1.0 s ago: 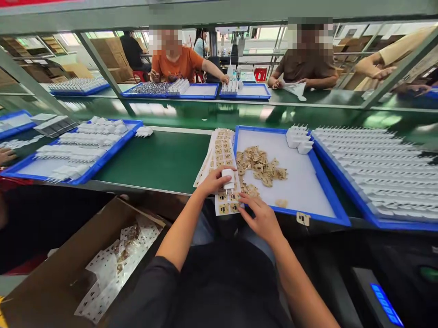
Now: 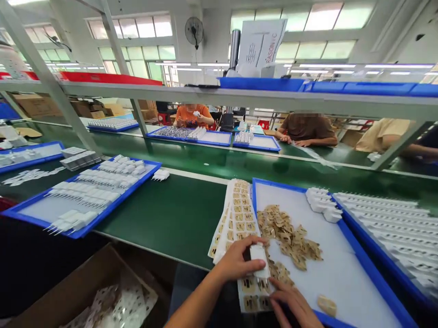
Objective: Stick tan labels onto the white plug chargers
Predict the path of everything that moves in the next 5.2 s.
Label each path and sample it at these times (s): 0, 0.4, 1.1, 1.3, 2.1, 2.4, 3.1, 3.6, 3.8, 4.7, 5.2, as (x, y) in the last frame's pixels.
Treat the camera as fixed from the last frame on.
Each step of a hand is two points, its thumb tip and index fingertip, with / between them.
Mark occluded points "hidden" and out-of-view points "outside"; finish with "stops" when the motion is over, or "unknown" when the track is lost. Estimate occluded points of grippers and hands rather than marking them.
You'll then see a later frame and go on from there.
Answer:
tan label: hidden (261, 294) (272, 303) (263, 289) (259, 271) (257, 271) (254, 270) (252, 270) (252, 270) (254, 275) (255, 277)
left hand: (265, 262)/(264, 241) (264, 259)/(261, 240) (259, 276)/(253, 253) (253, 277)/(251, 254) (254, 280)/(255, 256) (254, 279)/(254, 256) (252, 281)/(254, 258) (251, 277)/(253, 258) (251, 277)/(253, 258) (252, 276)/(253, 266) (251, 280)/(252, 267)

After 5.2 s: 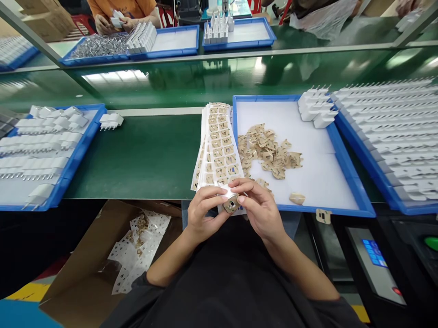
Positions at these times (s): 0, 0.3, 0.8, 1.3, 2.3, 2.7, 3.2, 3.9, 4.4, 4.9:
white plug charger: (229, 199) (228, 198) (217, 190) (151, 159) (120, 113) (122, 114) (123, 116) stops
tan label: (231, 206) (229, 203) (281, 165) hidden hidden hidden hidden hidden hidden hidden
left hand: (230, 206)/(227, 199) (229, 208)/(224, 196) (219, 198)/(211, 183) (156, 157)/(151, 151) (128, 112)/(119, 109) (137, 113)/(134, 108) (141, 122)/(139, 115) (175, 167)/(171, 154) (226, 197)/(235, 190) (232, 195)/(239, 188)
right hand: (237, 197)/(234, 193) (239, 195)/(234, 191) (278, 175)/(281, 165) (262, 184)/(257, 179) unknown

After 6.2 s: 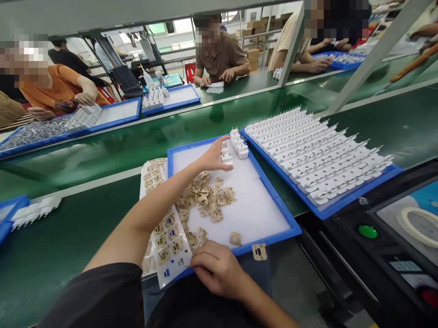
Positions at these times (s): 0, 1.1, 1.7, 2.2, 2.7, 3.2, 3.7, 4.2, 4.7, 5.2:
white plug charger: (227, 159) (242, 214) (152, 279) (143, 282) (139, 290) (133, 294) (132, 294) (128, 292) (133, 289) (133, 290)
white plug charger: (226, 155) (249, 201) (238, 206) stops
small bunch of white plug chargers: (224, 148) (253, 195) (243, 198) stops
tan label: (188, 267) (188, 269) (163, 305) (148, 305) (142, 293) (141, 294) (141, 292) (134, 298) (138, 297) (141, 292)
left hand: (232, 169)/(232, 139) (234, 221)/(242, 227) (166, 288)/(158, 259) (164, 286)/(151, 265) (162, 293)/(148, 271) (160, 294)/(147, 273) (158, 292)/(146, 273) (156, 289)/(132, 289) (157, 287)/(139, 289) (161, 289)/(143, 278)
right hand: (196, 267)/(189, 271) (196, 265)/(192, 270) (178, 285)/(175, 286) (164, 285)/(161, 284) (157, 274)/(156, 270) (155, 279)/(154, 270) (153, 278)/(154, 265) (147, 283)/(147, 270) (145, 281)/(148, 276) (154, 276)/(148, 278)

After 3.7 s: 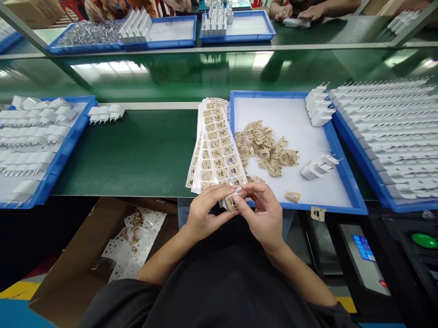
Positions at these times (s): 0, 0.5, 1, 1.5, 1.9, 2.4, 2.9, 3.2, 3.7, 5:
white plug charger: (231, 201) (230, 198) (234, 197) (232, 199) (216, 187) (130, 111) (127, 103) (126, 111) stops
tan label: (231, 203) (230, 205) (233, 206) (233, 203) (260, 162) hidden hidden hidden hidden hidden
tan label: hidden hidden hidden hidden hidden hidden hidden hidden (235, 200) (245, 213)
sheet of tan labels: (220, 149) (220, 149) (220, 149) (220, 149) (220, 149) (220, 149) (220, 149) (222, 155) (224, 163) (227, 155)
left hand: (238, 209)/(238, 191) (236, 207)/(232, 197) (238, 205)/(237, 199) (239, 208)/(235, 193) (221, 196)/(216, 178) (143, 113)/(136, 107) (146, 103)/(140, 98) (218, 155)/(223, 148) (231, 190)/(240, 179) (232, 171)/(241, 165)
right hand: (236, 198)/(241, 188) (237, 198)/(237, 189) (236, 196)/(238, 194) (242, 196)/(239, 195) (265, 178)/(263, 167) (258, 184)/(256, 175) (257, 182)/(253, 177) (240, 206)/(234, 201) (237, 202)/(238, 194) (255, 208)/(253, 208)

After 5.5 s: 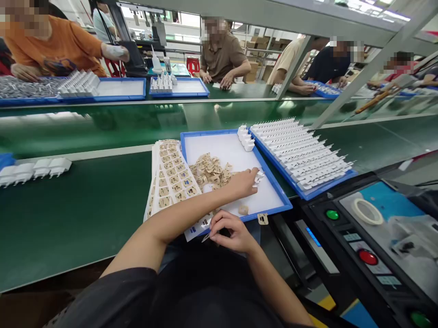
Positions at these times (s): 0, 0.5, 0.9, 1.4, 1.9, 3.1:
white plug charger: (255, 181) (202, 210) (195, 222) (194, 224) (192, 224) (188, 227)
tan label: (206, 238) (206, 237) (198, 241) (197, 226) (194, 227) (191, 231)
left hand: (257, 189)/(258, 173) (196, 219)/(196, 199) (198, 230)/(197, 213) (197, 230)/(196, 213) (196, 231)/(195, 214) (192, 230)/(192, 222)
right hand: (212, 236)/(212, 236) (213, 233)/(213, 233) (205, 232)/(205, 232) (203, 218)/(204, 217) (201, 218)/(201, 218) (194, 221)/(194, 219)

